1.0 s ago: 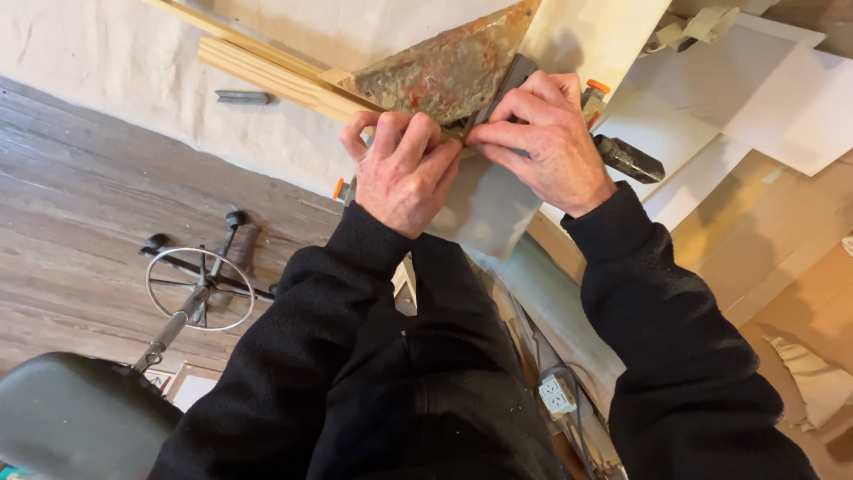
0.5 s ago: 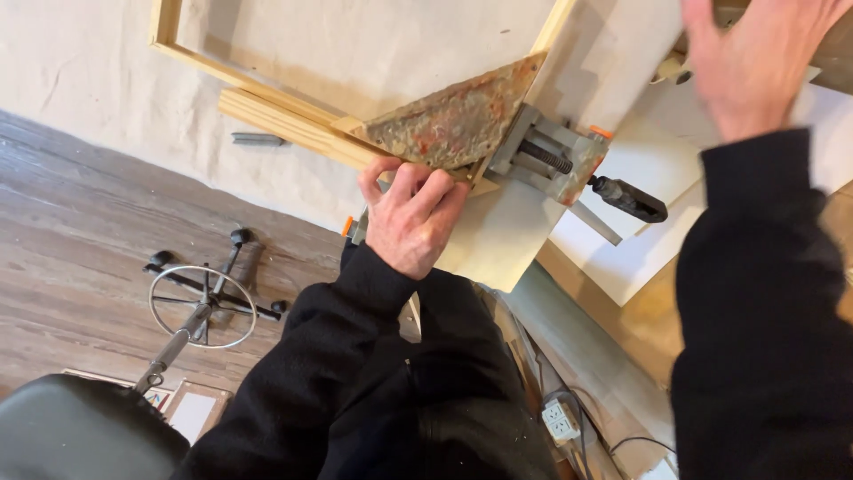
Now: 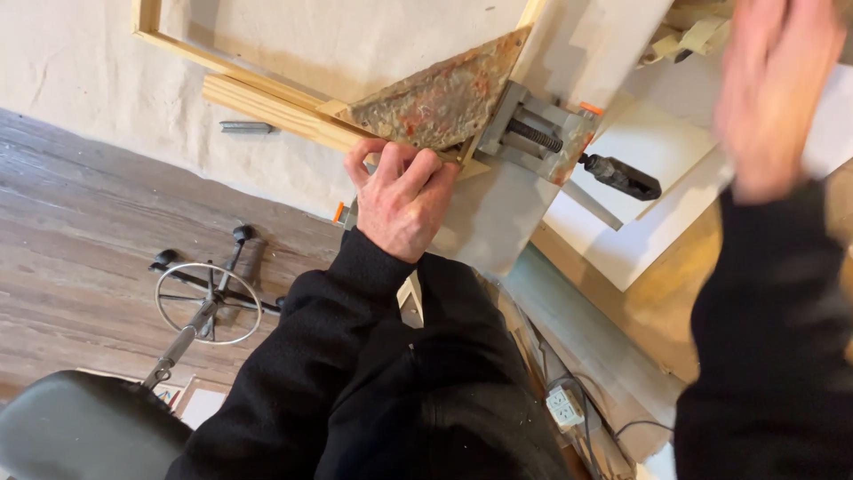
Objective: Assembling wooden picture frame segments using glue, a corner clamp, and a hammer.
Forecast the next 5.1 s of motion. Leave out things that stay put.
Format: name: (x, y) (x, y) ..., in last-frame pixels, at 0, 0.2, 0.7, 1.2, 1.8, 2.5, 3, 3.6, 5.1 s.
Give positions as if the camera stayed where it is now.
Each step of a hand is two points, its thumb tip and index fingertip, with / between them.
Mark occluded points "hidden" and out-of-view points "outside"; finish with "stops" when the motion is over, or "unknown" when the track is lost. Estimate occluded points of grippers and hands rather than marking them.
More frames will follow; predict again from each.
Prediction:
wooden-handled hammer: hidden (625, 174) (510, 253) (481, 258) (486, 252) (609, 330) (480, 268) (547, 269) (641, 152)
left hand: (444, 183)/(447, 172) (441, 181)/(443, 181) (442, 183)/(442, 180) (438, 181)/(434, 182) (437, 179)/(435, 178) (440, 203)/(434, 102) (428, 184)/(438, 89) (426, 179)/(434, 84) (436, 219)/(427, 119)
right hand: (766, 35)/(736, 46) (620, 275)/(621, 246) (539, 330)/(555, 294) (520, 324)/(532, 287) (525, 318)/(540, 284) (560, 385)/(568, 349) (515, 325)/(523, 308) (534, 329)/(539, 311) (662, 235)/(651, 214)

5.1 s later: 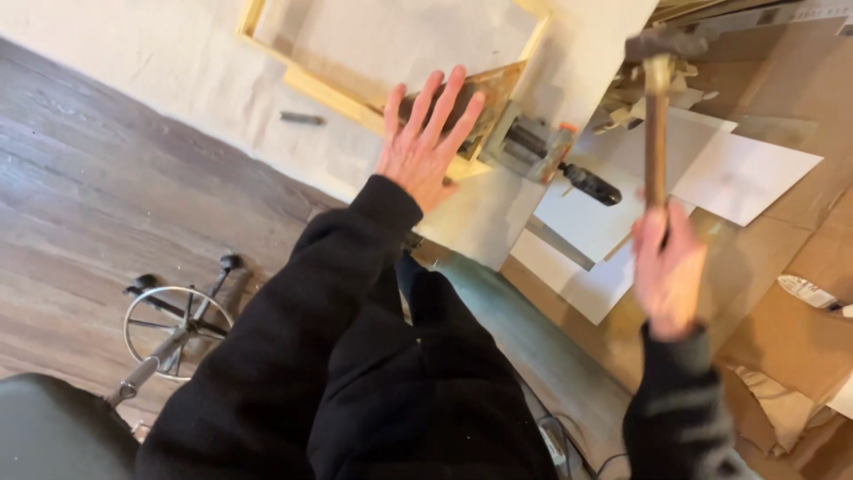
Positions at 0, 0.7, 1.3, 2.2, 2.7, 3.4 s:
wooden-handled hammer: (657, 109) (738, 44) stops
black clamp screw handle: (592, 185) (616, 231) (607, 218) (626, 219) (615, 219) (596, 207)
left hand: (460, 192)/(477, 92) (407, 278)/(383, 285) (401, 286)/(385, 304) (363, 270)/(389, 297) (397, 283)/(373, 268) (452, 179)/(420, 100)
right hand: (651, 209)/(640, 198) (606, 214)/(602, 222) (582, 220)/(605, 225) (618, 226)/(619, 216) (637, 204)/(605, 234) (632, 209)/(648, 193)

